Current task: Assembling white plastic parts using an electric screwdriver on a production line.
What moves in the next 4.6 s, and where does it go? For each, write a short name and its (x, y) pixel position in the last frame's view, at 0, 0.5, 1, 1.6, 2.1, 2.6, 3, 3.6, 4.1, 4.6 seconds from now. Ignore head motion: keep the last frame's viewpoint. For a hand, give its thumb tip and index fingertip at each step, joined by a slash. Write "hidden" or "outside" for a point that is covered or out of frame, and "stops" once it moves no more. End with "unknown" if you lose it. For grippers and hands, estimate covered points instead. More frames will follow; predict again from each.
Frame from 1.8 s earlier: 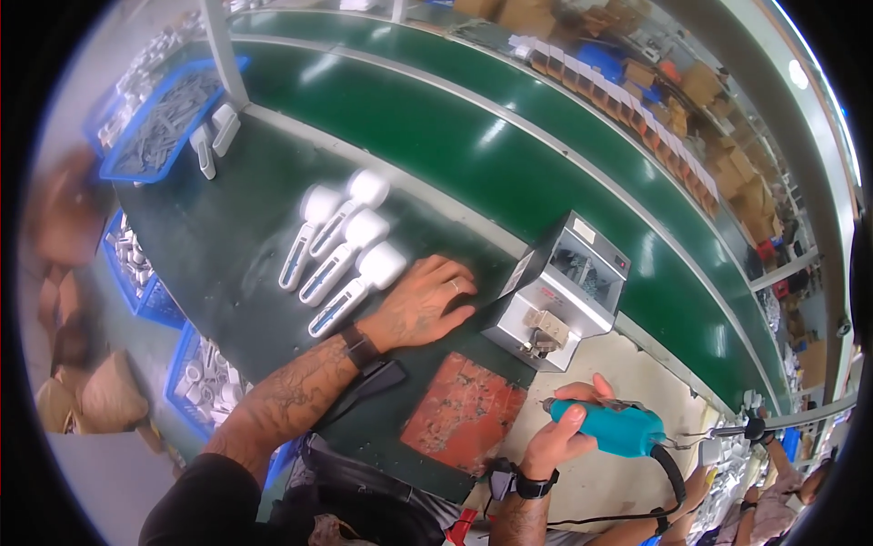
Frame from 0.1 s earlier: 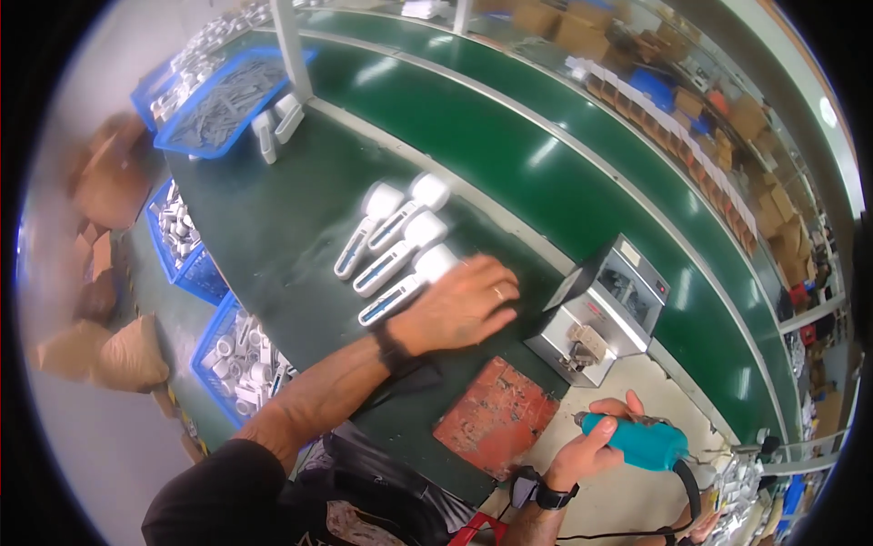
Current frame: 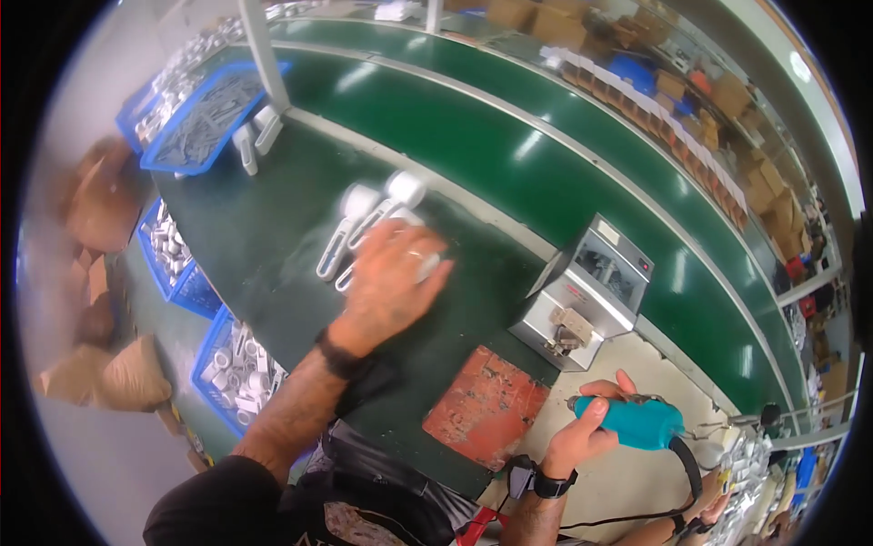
teal electric screwdriver: (633, 420) (625, 420) (627, 422) (630, 426) (627, 435) (626, 432) (622, 433) (623, 432) (620, 436) (611, 503)
white handheld fan: (408, 283) (422, 261) (491, 256) (501, 246) stops
left hand: (445, 272)/(445, 255) (459, 293)/(469, 265) (504, 277)/(526, 251) (480, 277)/(496, 240) (481, 284)/(498, 243) (486, 284)/(500, 251) (501, 312)/(503, 302) (503, 314)/(504, 307) (502, 317)/(503, 310) (607, 343)/(601, 339)
right hand: (604, 399)/(622, 374) (595, 397)/(618, 375) (596, 398)/(617, 375) (598, 402)/(620, 376) (593, 412)/(624, 384) (593, 410)/(622, 384) (591, 410)/(621, 387) (590, 409)/(620, 387) (589, 411)/(621, 391) (585, 485)/(605, 456)

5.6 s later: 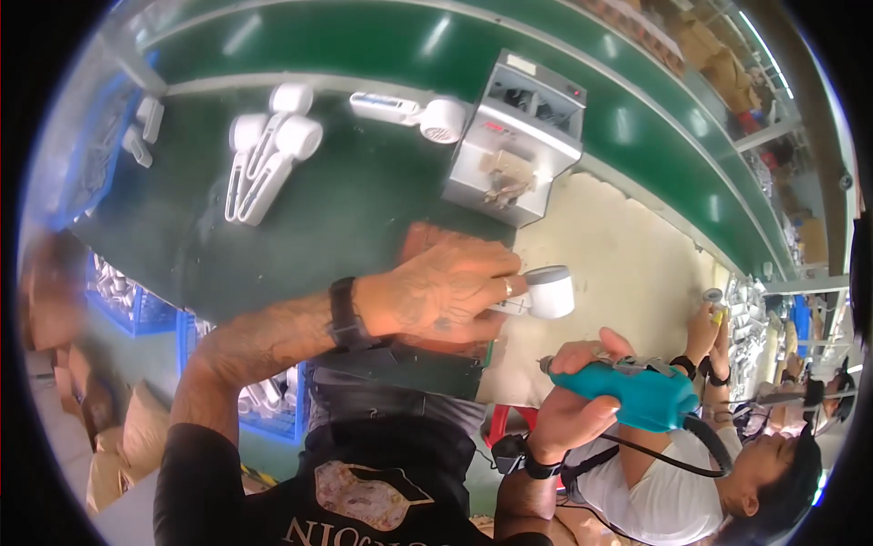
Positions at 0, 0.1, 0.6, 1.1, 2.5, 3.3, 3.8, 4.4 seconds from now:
teal electric screwdriver: (628, 392) (627, 388) (610, 332) (601, 313) (587, 144) (600, 261) (596, 245) (581, 158)
white handheld fan: (518, 296) (501, 299) (501, 303) (496, 303) (487, 290) (492, 296) (496, 294) (487, 288)
left hand: (497, 316)/(516, 291) (481, 316)/(494, 291) (480, 323)/(489, 294) (478, 322)/(479, 298) (483, 312)/(493, 271) (483, 308)/(490, 276) (486, 306)/(487, 273) (475, 299)/(487, 271)
right hand: (613, 409)/(609, 330) (611, 405)/(602, 315) (612, 361)/(576, 255) (590, 344)/(564, 247) (565, 131)/(536, 131) (595, 267)/(559, 230) (594, 242)/(559, 221) (577, 146)/(545, 144)

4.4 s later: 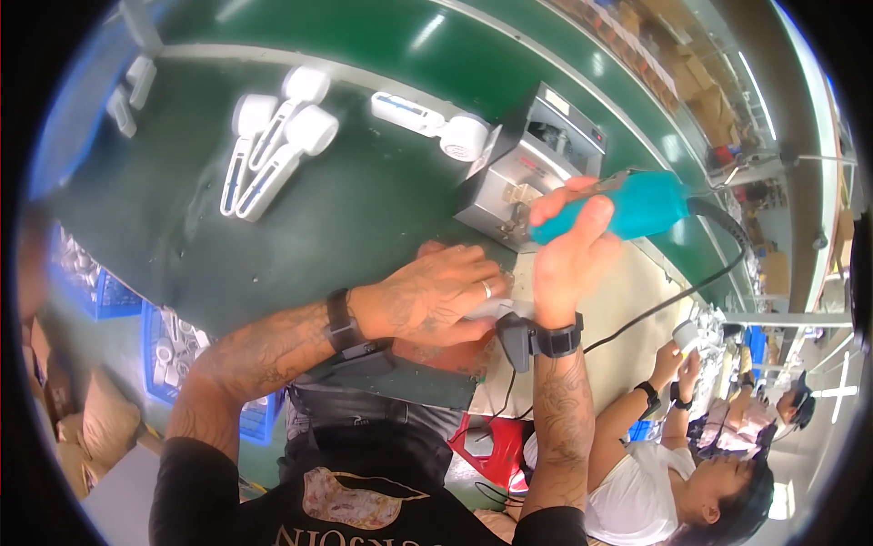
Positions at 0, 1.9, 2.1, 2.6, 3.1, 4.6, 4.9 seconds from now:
teal electric screwdriver: (614, 212) (650, 310) (631, 313) (632, 320) (628, 323) stops
white handheld fan: (494, 308) (324, 178) (363, 193) (388, 171) (408, 157) (415, 149) (412, 149)
left hand: (486, 320)/(500, 294) (301, 217)/(325, 182) (326, 210)/(358, 176) (357, 175)/(385, 152) (381, 162)/(403, 135) (389, 147)/(390, 117) (388, 147)/(386, 123)
right hand: (616, 204)/(579, 189) (656, 310)/(633, 273) (629, 313)/(614, 274) (628, 326)/(615, 283) (620, 328)/(609, 282) (611, 327)/(600, 283) (614, 330)/(600, 284)

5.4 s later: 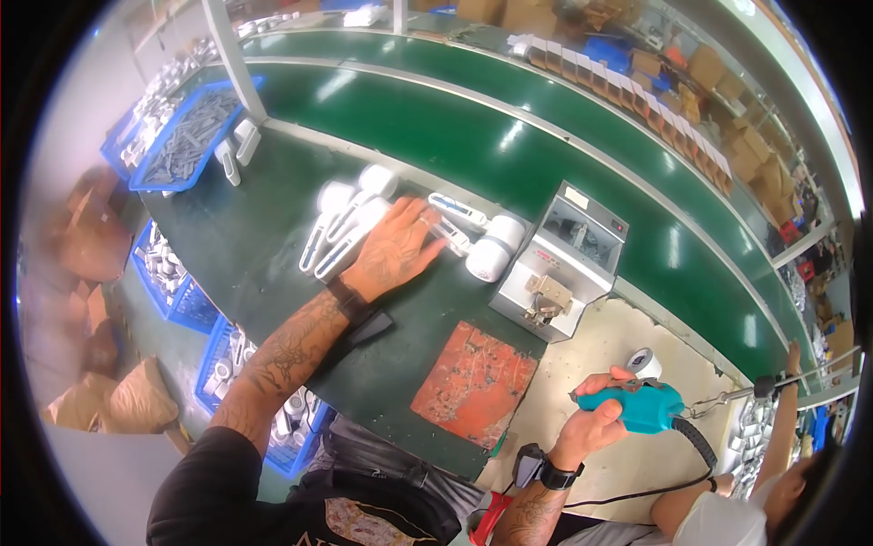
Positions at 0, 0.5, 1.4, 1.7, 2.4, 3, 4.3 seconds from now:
teal electric screwdriver: (633, 405) (634, 407) (653, 475) (638, 488) (644, 326) (628, 331) (636, 323)
white handheld fan: (460, 242) (396, 257) (355, 241) stops
white handheld fan: (637, 374) (637, 374) (637, 374) (634, 386) (511, 385) stops
left hand: (441, 241)/(436, 222) (376, 278)/(360, 266) (633, 403)/(617, 373) (629, 398)/(621, 377) (507, 399)/(523, 373) stops
right hand: (616, 409)/(619, 371) (615, 411)/(619, 370) (641, 470)/(639, 437) (624, 487)/(629, 450) (634, 313)/(620, 285) (611, 313)/(593, 301) (618, 301)/(602, 290)

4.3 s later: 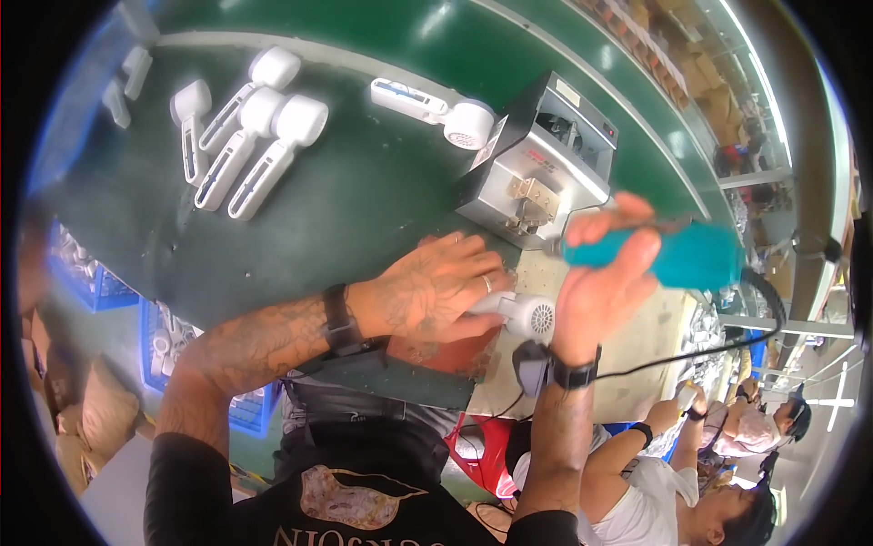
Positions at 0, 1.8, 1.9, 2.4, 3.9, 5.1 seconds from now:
teal electric screwdriver: (657, 255) (621, 310) (642, 324) (631, 293) (599, 408) (662, 229)
white handheld fan: (502, 307) (493, 318) (500, 325) (270, 195) (260, 194) (260, 194)
white handheld fan: hidden hidden hidden hidden (634, 339) (494, 320)
left hand: (493, 320)/(504, 288) (470, 314)/(497, 282) (467, 319)/(497, 293) (245, 221)/(243, 189) (621, 329)/(608, 301) (488, 333)/(503, 300)
right hand: (648, 233)/(611, 208) (566, 294)/(565, 276) (598, 298)/(590, 278) (612, 270)/(618, 262) (580, 413)/(580, 368) (667, 212)/(623, 182)

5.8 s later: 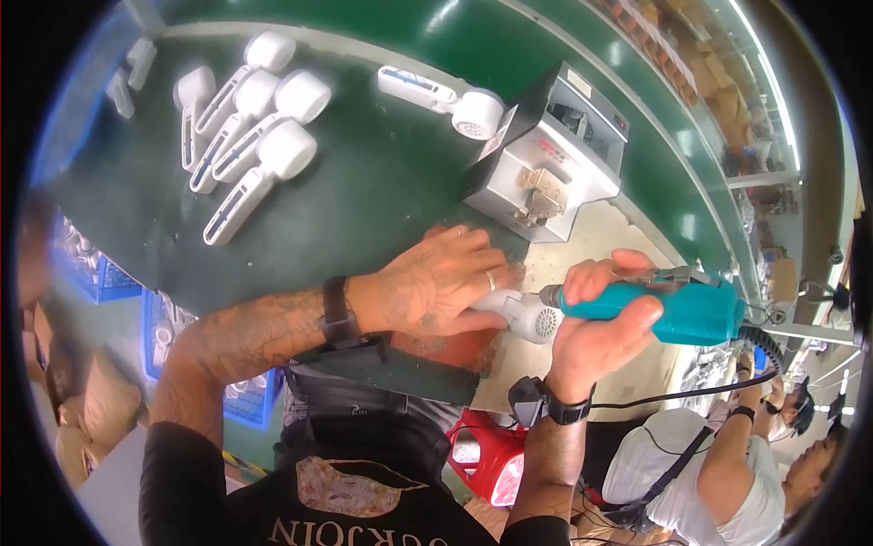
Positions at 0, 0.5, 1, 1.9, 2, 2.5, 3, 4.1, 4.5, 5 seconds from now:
teal electric screwdriver: (655, 308) (639, 317) (646, 292) (657, 333) (644, 341) (634, 344) (614, 326) (642, 287) (639, 292) (632, 285)
white handheld fan: (507, 306) (507, 308) (505, 307) (509, 306) (509, 305) (511, 306) (493, 305) (452, 152) (451, 150) (444, 148)
left hand: (493, 319)/(511, 279) (493, 321)/(508, 288) (493, 318)/(505, 287) (495, 312)/(509, 283) (493, 312)/(505, 287) (491, 311)/(516, 280) (479, 313)/(512, 292) (416, 169)/(419, 134) (420, 169)/(417, 132) (419, 171)/(412, 138)
right hand: (662, 307)/(615, 249) (626, 315)/(589, 273) (635, 288)/(599, 254) (669, 341)/(615, 273) (654, 362)/(605, 288) (623, 347)/(581, 303) (594, 331)/(567, 291) (635, 275)/(625, 252) (630, 279)/(618, 252) (627, 276)/(616, 248)

